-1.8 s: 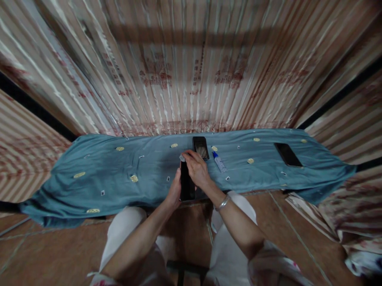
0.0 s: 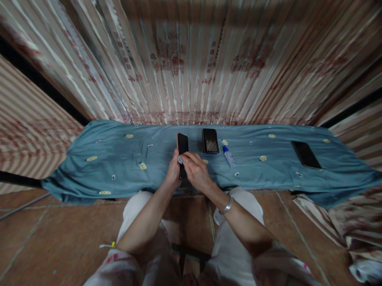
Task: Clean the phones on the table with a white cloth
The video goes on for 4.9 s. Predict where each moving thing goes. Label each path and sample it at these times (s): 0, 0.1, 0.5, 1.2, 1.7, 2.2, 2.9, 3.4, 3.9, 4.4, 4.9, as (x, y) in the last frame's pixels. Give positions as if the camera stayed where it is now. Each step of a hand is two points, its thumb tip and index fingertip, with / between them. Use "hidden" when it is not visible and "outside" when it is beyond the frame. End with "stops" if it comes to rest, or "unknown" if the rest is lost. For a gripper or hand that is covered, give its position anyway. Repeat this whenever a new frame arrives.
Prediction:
black flip phone with rose-gold edges: (183, 154) (181, 153) (171, 149) (180, 155) (194, 165) (191, 164) (186, 163) (188, 161) (185, 164) (177, 155) (164, 152)
small white cloth: (180, 159) (178, 163) (173, 171) (187, 159) (202, 146) (192, 147) (191, 150) (197, 150) (199, 148) (183, 156) (179, 165)
right hand: (185, 162)/(176, 156) (183, 165)/(174, 159) (179, 174)/(169, 168) (191, 161)/(183, 155) (206, 149)/(200, 143) (197, 152)/(190, 144) (196, 152)/(189, 146) (201, 145)/(194, 144) (200, 140)/(196, 150) (187, 148)/(186, 158) (179, 159)/(177, 167)

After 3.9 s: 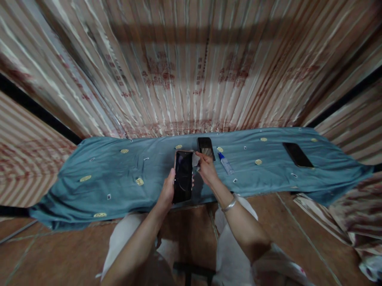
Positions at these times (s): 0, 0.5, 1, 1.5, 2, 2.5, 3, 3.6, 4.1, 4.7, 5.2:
black flip phone with rose-gold edges: (183, 176) (175, 168) (161, 165) (160, 167) (159, 163) (167, 163) (177, 169) (189, 177) (189, 179) (183, 182) (172, 170)
small white cloth: (195, 159) (180, 168) (177, 178) (172, 181) (168, 184) (173, 179) (177, 171) (191, 159) (201, 151) (181, 161) (166, 183)
left hand: (175, 167)/(189, 174) (164, 160)/(179, 159) (148, 161)/(165, 155) (150, 164)/(162, 159) (155, 160)/(164, 164) (172, 164)/(171, 162) unknown
right hand: (195, 151)/(193, 161) (183, 160)/(184, 170) (177, 172)/(175, 180) (178, 179)/(170, 171) (173, 183)/(165, 174) (174, 176)/(170, 173) (180, 170)/(176, 169) (194, 154)/(194, 153) (203, 148)/(201, 144) (185, 166)/(177, 158) (172, 188)/(160, 181)

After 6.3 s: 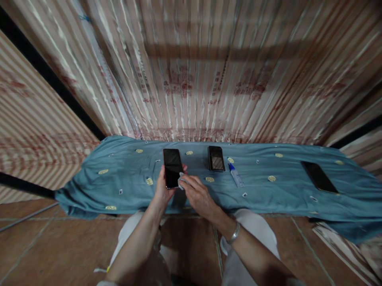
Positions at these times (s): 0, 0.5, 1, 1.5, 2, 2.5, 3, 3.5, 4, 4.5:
black flip phone with rose-gold edges: (173, 168) (185, 175) (191, 182) (194, 187) (188, 182) (186, 174) (180, 172) (175, 169) (181, 171) (185, 174)
small white cloth: (181, 181) (192, 170) (200, 165) (199, 166) (188, 171) (184, 174) (186, 176) (180, 187) (177, 183) (188, 168)
left hand: (165, 166)/(180, 163) (179, 171)/(188, 168) (183, 175)/(198, 176) (188, 177)/(201, 181) (183, 171)/(192, 170) (177, 168)/(188, 168) (174, 167)/(182, 166) (168, 165)/(178, 162) (169, 169)/(186, 169) unknown
right hand: (187, 187)/(176, 181) (196, 175)/(188, 168) (204, 168)/(197, 162) (203, 168)/(196, 160) (192, 177)/(184, 167) (189, 181)/(179, 172) (190, 183)/(182, 176) (185, 194)/(175, 186) (183, 192)/(172, 184) (192, 178)/(183, 167)

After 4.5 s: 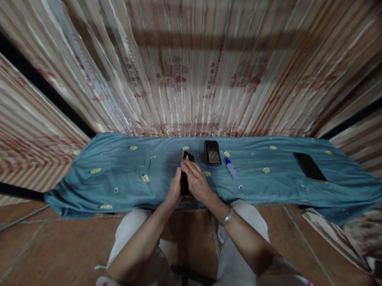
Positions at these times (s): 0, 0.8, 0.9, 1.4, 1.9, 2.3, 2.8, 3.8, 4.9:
black flip phone with rose-gold edges: (181, 170) (189, 176) (189, 175) (187, 173) (183, 167) (192, 171) (190, 177) (189, 178) (179, 164)
small white cloth: (184, 164) (193, 157) (193, 156) (195, 156) (191, 162) (200, 158) (191, 158) (192, 158) (185, 162)
right hand: (188, 174)/(179, 162) (198, 164)/(190, 151) (199, 163)/(191, 151) (200, 162)/(193, 152) (196, 172)/(187, 161) (205, 163)/(197, 154) (193, 168)/(184, 162) (197, 162)/(188, 153) (192, 172)/(183, 159)

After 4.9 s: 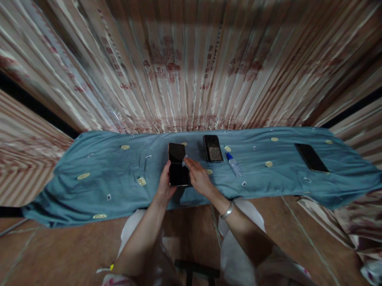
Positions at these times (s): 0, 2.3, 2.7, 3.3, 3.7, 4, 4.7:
black flip phone with rose-gold edges: (178, 164) (170, 161) (185, 163) (188, 174) (191, 176) (190, 173) (179, 174)
small white cloth: (184, 161) (178, 179) (188, 164) (206, 158) (203, 161) (202, 159) (193, 175)
left hand: (172, 160)/(178, 160) (165, 160)/(169, 153) (186, 167)/(184, 158) (182, 168)/(195, 166) (184, 170)/(202, 174) (180, 169)/(196, 171) (167, 163)/(179, 161)
right hand: (192, 171)/(182, 158) (176, 180)/(173, 175) (187, 165)/(185, 161) (206, 148)/(203, 151) (202, 153)/(202, 157) (204, 152)/(200, 151) (193, 170)/(186, 168)

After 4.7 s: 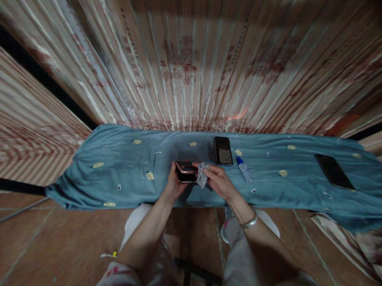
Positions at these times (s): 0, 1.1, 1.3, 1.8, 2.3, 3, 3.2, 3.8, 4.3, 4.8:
black flip phone with rose-gold edges: (187, 172) (196, 173) (193, 174) (195, 177) (196, 178) (192, 178) (187, 176) (185, 170) (181, 171) (185, 171)
small white cloth: (202, 175) (200, 166) (197, 169) (198, 174) (202, 167) (193, 164) (186, 169) (183, 177) (195, 174) (197, 171)
left hand: (176, 161)/(188, 159) (203, 182)/(195, 159) (202, 181)/(193, 156) (202, 183)/(195, 157) (188, 162)/(195, 160) (188, 161)/(198, 164) (179, 159)/(190, 163) (177, 158)/(187, 159) (172, 159)/(184, 158) (181, 163)/(186, 161)
right hand: (203, 169)/(196, 167) (203, 166)/(199, 162) (201, 170)/(193, 165) (200, 172)/(193, 170) (202, 164)/(196, 162) (195, 172)/(186, 164) (190, 180)/(180, 170) (188, 183)/(180, 174) (195, 171)/(190, 168) (196, 169)/(193, 165)

